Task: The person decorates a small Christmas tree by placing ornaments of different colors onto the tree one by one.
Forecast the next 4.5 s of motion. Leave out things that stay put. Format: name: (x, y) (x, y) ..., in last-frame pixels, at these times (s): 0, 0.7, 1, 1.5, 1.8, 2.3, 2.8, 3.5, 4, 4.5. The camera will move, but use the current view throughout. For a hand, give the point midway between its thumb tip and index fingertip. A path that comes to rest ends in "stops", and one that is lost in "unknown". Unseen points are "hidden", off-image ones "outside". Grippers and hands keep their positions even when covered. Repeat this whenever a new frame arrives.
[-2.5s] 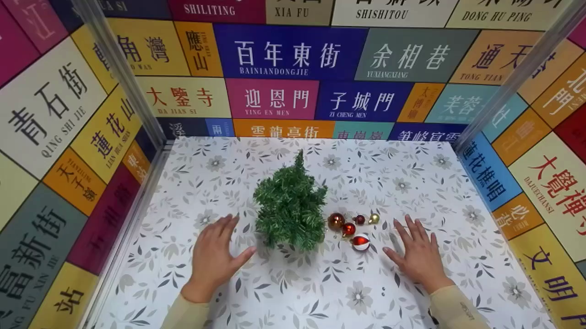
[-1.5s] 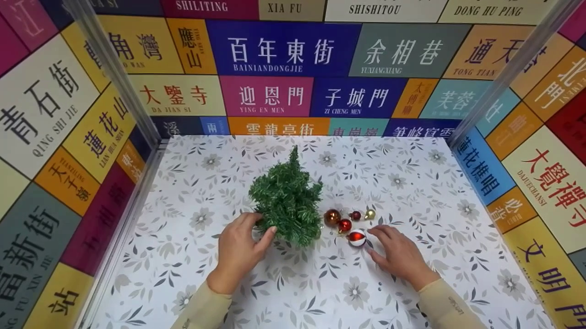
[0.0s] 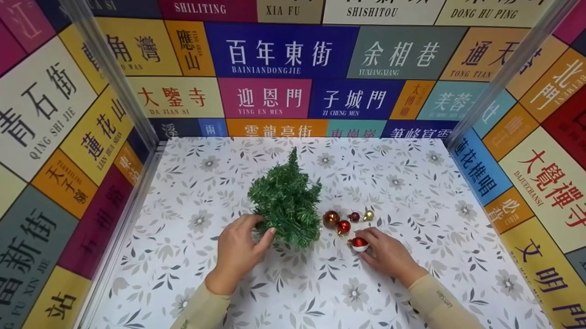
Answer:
red and white striped ball ornament: (359, 244) (356, 242) (349, 247) (335, 260) (326, 262) (312, 259) (305, 258) (297, 256) (288, 260) (281, 260)
left hand: (275, 221) (275, 222) (275, 221) (276, 222) (276, 222) (276, 222) (277, 226) (283, 240) stops
right hand: (362, 239) (360, 239) (354, 242) (341, 255) (333, 257) (318, 255) (311, 255) (304, 252) (299, 255) (288, 245)

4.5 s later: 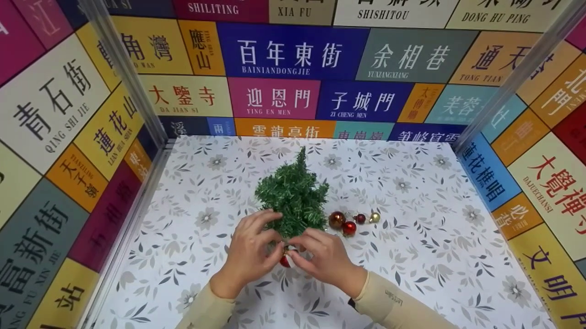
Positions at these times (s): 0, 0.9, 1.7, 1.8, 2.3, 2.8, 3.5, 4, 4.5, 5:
red and white striped ball ornament: (287, 259) (290, 257) (279, 248) stops
left hand: (287, 237) (280, 235) (277, 225) (277, 224) (278, 220) (280, 220) (279, 220) (278, 222) (276, 223) (284, 220)
right hand: (295, 244) (293, 237) (293, 229) (293, 229) (295, 224) (295, 227) (296, 224) (296, 229) (295, 230) (313, 227)

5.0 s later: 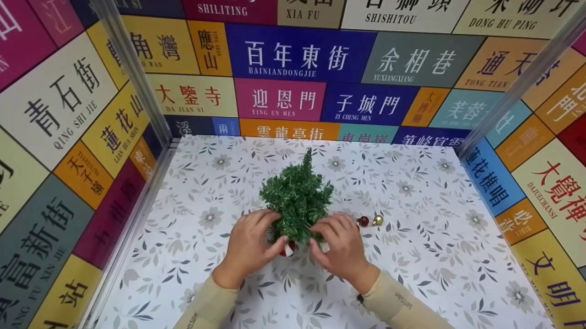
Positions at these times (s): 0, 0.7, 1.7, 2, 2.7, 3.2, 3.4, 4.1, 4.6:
right hand: (318, 228) (377, 233) (383, 213) stops

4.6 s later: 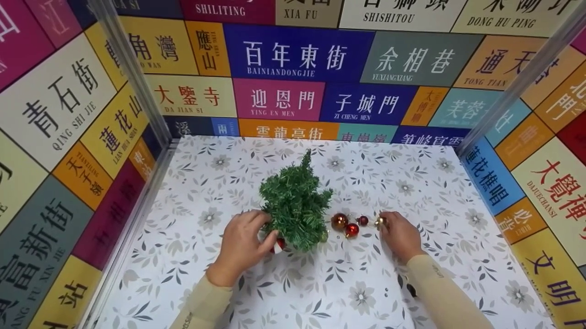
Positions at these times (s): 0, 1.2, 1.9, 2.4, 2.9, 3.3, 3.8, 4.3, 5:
small shiny gold ball ornament: (382, 221) (343, 231) (326, 237) (313, 239) (308, 243) (307, 246) (308, 252) (305, 253) (302, 255)
left hand: (280, 221) (281, 220) (289, 224) (296, 232) (299, 244) (299, 237) (293, 237) (294, 243) (297, 243)
right hand: (385, 215) (350, 226) (331, 232) (318, 236) (313, 241) (312, 244) (312, 250) (310, 252) (303, 249)

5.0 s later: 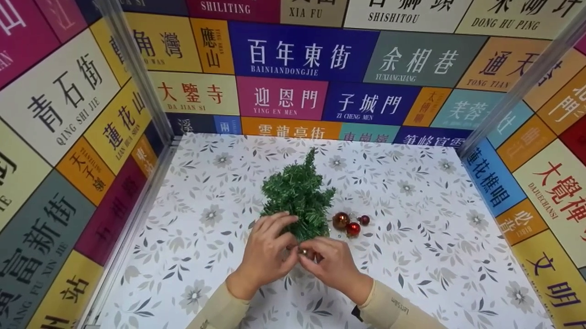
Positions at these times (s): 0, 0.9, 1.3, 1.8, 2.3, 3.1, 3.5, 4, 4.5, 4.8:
left hand: (300, 241) (298, 244) (305, 243) (306, 237) (305, 235) (304, 238) (310, 233) stops
right hand: (305, 247) (314, 251) (320, 246) (321, 241) (321, 239) (321, 245) (323, 246) (338, 246) (356, 238) (366, 232)

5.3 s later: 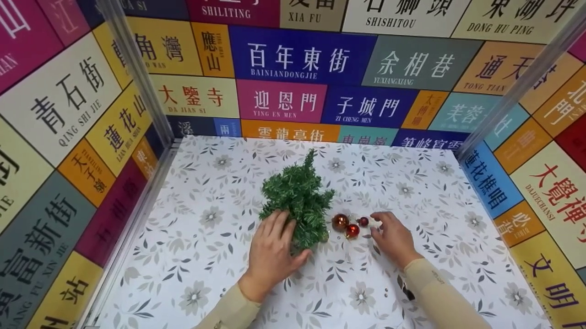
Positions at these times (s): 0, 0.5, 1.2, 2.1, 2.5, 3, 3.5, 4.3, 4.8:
left hand: (307, 230) (306, 230) (301, 230) (292, 232) (287, 231) stops

